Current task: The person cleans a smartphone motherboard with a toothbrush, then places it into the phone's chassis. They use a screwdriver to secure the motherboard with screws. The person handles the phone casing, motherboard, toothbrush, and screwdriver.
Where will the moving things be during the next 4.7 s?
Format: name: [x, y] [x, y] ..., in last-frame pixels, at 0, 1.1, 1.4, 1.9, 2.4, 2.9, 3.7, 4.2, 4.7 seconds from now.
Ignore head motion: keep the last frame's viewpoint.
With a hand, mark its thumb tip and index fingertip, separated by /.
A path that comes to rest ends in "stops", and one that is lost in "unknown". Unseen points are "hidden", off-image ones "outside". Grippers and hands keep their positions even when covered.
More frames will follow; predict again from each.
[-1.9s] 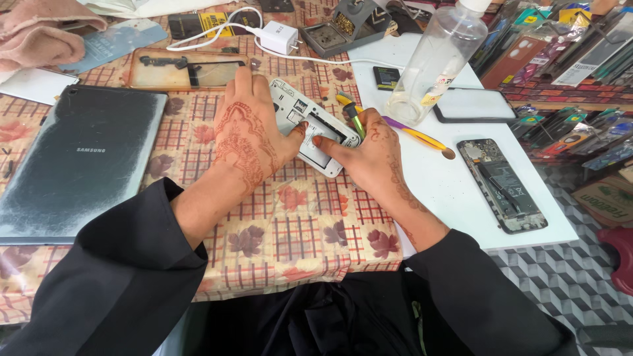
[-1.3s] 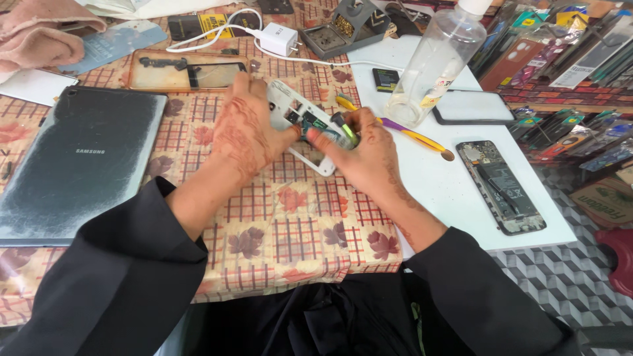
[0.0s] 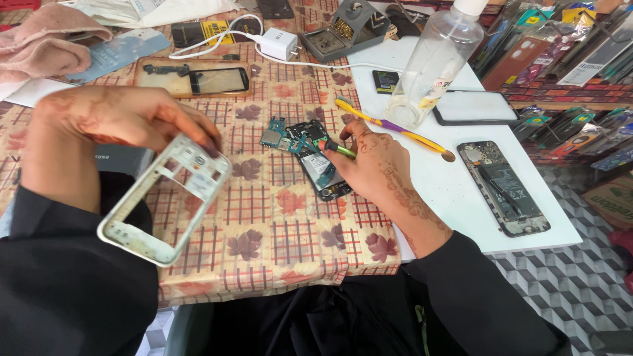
white phone casing frame: [165, 201] [164, 156] [166, 157] [183, 160] stops
black phone chassis with white label: [320, 160] [316, 162] [316, 162] [315, 164] [316, 163] [316, 133] stops
teal smartphone motherboard: [283, 137] [283, 137] [283, 137] [280, 140] [279, 141] [276, 116] [288, 194] stops
yellow and purple toothbrush: [394, 128] [394, 128] [394, 128] [394, 128] [394, 128] [394, 128] [388, 145] [355, 125] [362, 149]
green and black screwdriver: [342, 150] [363, 154] [363, 150] [362, 142] stops
narrow teal circuit board strip: [322, 173] [317, 174] [317, 174] [320, 178] [323, 174] [323, 143] stops
left hand: [176, 156]/[224, 161] [179, 127]/[200, 103] [177, 121]/[201, 99] [278, 159]/[284, 123] [277, 161]/[286, 125] [279, 131]/[281, 102] [276, 184]/[278, 170] [275, 184]/[272, 164] [270, 204]/[290, 162]
right hand: [327, 154]/[347, 139] [338, 159]/[353, 140] [355, 161]/[360, 157] [318, 174]/[323, 150] [332, 162]/[328, 147] [315, 170]/[341, 132] [377, 132]/[374, 118] [345, 126]/[347, 115] [340, 155]/[337, 145]

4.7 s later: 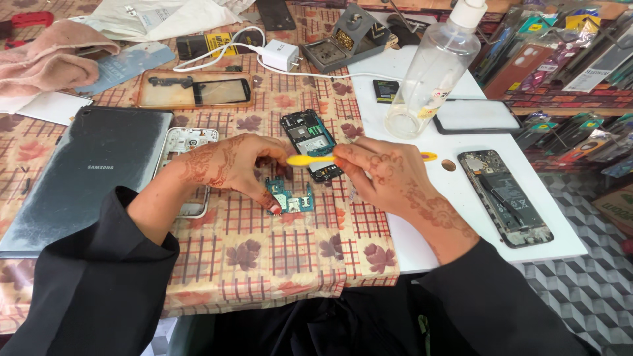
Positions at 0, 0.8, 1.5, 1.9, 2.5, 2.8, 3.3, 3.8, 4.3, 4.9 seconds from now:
yellow and purple toothbrush: [362, 158] [370, 181] [366, 183] [367, 179] [362, 190] [368, 185] [367, 184] [355, 187] [353, 174] [368, 180]
left hand: [272, 212]/[291, 170] [271, 216]/[278, 186] [270, 216]/[276, 186] [269, 214]/[276, 186] [270, 217]/[279, 190] [270, 217]/[280, 190] [272, 217]/[280, 191] [275, 217]/[284, 191] [271, 218]/[284, 188] [273, 217]/[293, 178]
right hand: [340, 164]/[338, 154] [351, 193]/[344, 183] [346, 193]/[337, 183] [350, 189]/[343, 178] [348, 200]/[336, 187] [353, 196]/[344, 185] [353, 196]/[344, 186] [341, 201]/[332, 188] [341, 184]/[330, 174] [350, 189]/[345, 177]

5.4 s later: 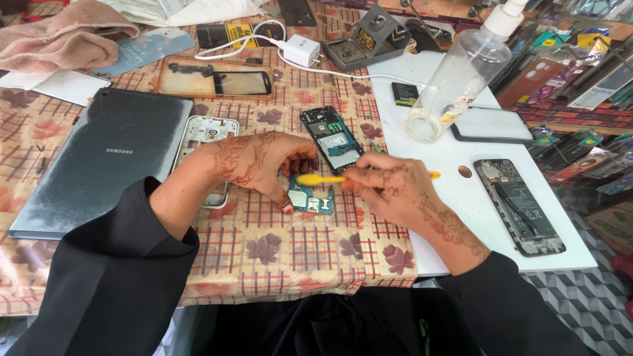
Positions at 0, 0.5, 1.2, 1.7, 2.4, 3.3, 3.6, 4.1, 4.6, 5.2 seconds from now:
teal smartphone motherboard: [309, 198] [309, 197] [306, 198] [306, 200] [307, 201] [305, 200] [305, 201] [304, 202] [305, 201] [302, 182]
yellow and purple toothbrush: [369, 177] [359, 184] [353, 177] [372, 184] [352, 189] [357, 191] [378, 178] [353, 191] [366, 190] [406, 146]
left hand: [286, 213]/[311, 164] [287, 213]/[314, 157] [282, 215]/[299, 176] [277, 214]/[301, 176] [269, 213]/[302, 174] [269, 197]/[303, 173] [268, 197]/[306, 174] [268, 199]/[307, 175] [279, 220]/[304, 174] [305, 204]/[316, 179]
right hand: [357, 185]/[343, 175] [345, 194]/[334, 184] [334, 186]/[329, 178] [350, 190]/[346, 184] [336, 204]/[325, 187] [337, 205]/[329, 193] [354, 188]/[347, 177] [334, 207]/[319, 191] [346, 200]/[339, 187] [393, 144]/[398, 135]

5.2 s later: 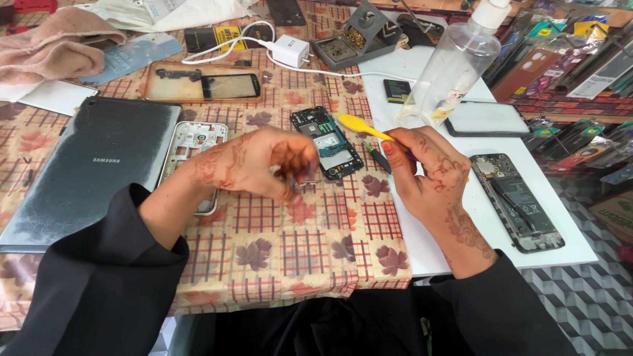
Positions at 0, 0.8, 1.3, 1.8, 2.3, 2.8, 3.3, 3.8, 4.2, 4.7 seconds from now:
teal smartphone motherboard: [296, 184] [280, 204] [287, 198] [282, 231] [302, 186] [307, 198] stops
yellow and purple toothbrush: [399, 144] [394, 154] [394, 154] [394, 154] [394, 156] [387, 173] [369, 182] [387, 178] [384, 181] [380, 187]
left hand: [299, 206]/[310, 180] [294, 208]/[301, 180] [295, 172]/[281, 165] [274, 204]/[291, 201] [289, 171]/[302, 164] [288, 217]/[288, 190] [294, 220]/[276, 194] [291, 219]/[274, 199] stops
right hand: [386, 142]/[391, 133] [373, 152]/[377, 142] [372, 151]/[376, 141] [372, 152]/[375, 141] [370, 153]/[374, 143] [360, 178]/[360, 171] [350, 192]/[342, 178] [363, 184]/[359, 172] [361, 187]/[356, 175] [360, 196]/[353, 181]

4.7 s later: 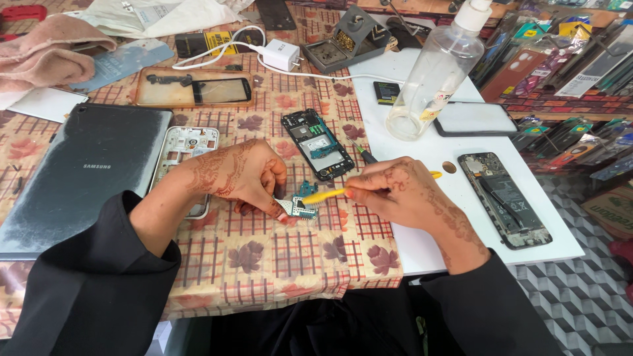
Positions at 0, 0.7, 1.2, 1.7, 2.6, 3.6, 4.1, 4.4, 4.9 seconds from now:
yellow and purple toothbrush: [372, 188] [356, 195] [361, 189] [372, 187] [373, 192] [340, 182] [352, 185] [350, 178] [371, 173]
left hand: [285, 224]/[266, 206] [280, 221]/[270, 204] [278, 220]/[269, 203] [279, 219]/[272, 203] [282, 222]/[269, 206] [266, 219]/[287, 173] [278, 207]/[270, 170] [283, 212]/[273, 173] [287, 216]/[290, 167]
right hand: [352, 197]/[345, 183] [337, 210]/[329, 194] [336, 204]/[332, 191] [354, 200]/[345, 186] [357, 204]/[348, 190] [327, 193]/[313, 181] [335, 193]/[326, 180] [336, 187]/[324, 173] [355, 176]/[347, 169]

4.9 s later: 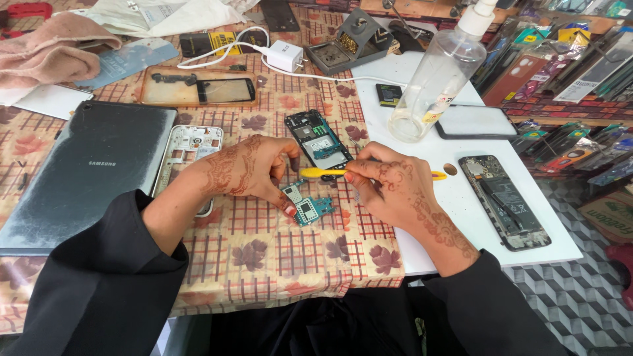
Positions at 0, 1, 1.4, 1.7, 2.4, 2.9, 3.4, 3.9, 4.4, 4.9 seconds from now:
black phone chassis with white label: [319, 144] [323, 176] [324, 176] [324, 177] [303, 188] [311, 199] stops
teal smartphone motherboard: [307, 206] [258, 150] [268, 152] [263, 146] [249, 133] [241, 124] [227, 151] [214, 174] [206, 152] [206, 152]
yellow and purple toothbrush: [373, 174] [365, 170] [376, 165] [402, 152] [390, 132] [388, 130] [386, 132] [364, 145] [361, 166] [346, 166]
narrow teal circuit board strip: [327, 150] [325, 183] [347, 171] [368, 160] [370, 179] stops
left hand: [289, 216]/[292, 168] [276, 115]/[288, 117] [296, 181]/[299, 161] [300, 195]/[301, 174] [292, 188]/[286, 150] [252, 129]/[243, 105] [234, 143]/[220, 117] [243, 134]/[223, 112] [292, 216]/[290, 152] [295, 221]/[288, 153]
right hand: [356, 177]/[349, 170] [342, 183]/[339, 159] [357, 167]/[356, 145] [381, 139]/[389, 128] [385, 140]/[383, 106] [381, 137]/[382, 106] [379, 139]/[379, 111] [362, 156]/[362, 134] [352, 172]/[357, 161] [344, 179]/[343, 164]

